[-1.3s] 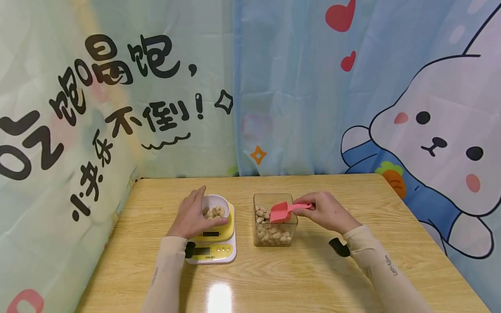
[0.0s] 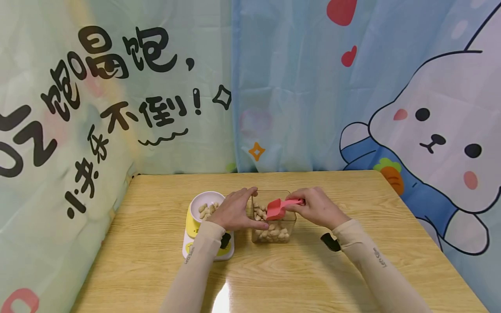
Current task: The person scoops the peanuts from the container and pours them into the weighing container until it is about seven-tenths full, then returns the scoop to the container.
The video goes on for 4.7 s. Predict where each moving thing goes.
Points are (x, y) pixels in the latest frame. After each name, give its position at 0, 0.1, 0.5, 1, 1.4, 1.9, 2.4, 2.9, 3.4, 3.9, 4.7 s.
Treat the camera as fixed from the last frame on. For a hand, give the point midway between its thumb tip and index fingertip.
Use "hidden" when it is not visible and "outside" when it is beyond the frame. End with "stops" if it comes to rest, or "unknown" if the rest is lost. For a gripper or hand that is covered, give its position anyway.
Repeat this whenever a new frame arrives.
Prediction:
pink plastic scoop: (282, 207) (281, 207) (280, 207) (279, 209) (280, 207) (279, 207) (282, 206) (275, 212) (272, 212) (274, 210) (278, 206)

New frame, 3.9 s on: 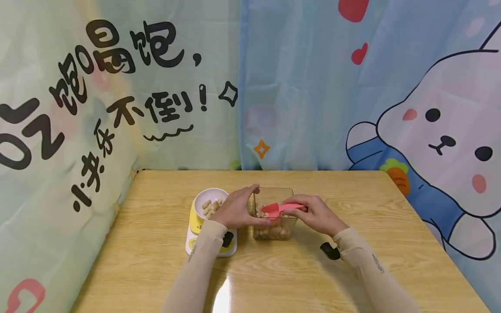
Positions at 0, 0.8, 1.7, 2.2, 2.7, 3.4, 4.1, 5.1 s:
pink plastic scoop: (279, 209) (283, 205) (293, 204) (293, 204) (293, 203) (263, 185) (231, 193) (258, 188)
scoopful of peanuts: hidden (266, 207) (276, 205) (275, 205) (275, 203) (245, 186) (218, 202) hidden
left hand: (282, 200) (281, 201) (280, 199) (247, 190) (234, 198) stops
right hand: (296, 205) (304, 201) (315, 200) (314, 201) (314, 200) (287, 183) (252, 188) (281, 185)

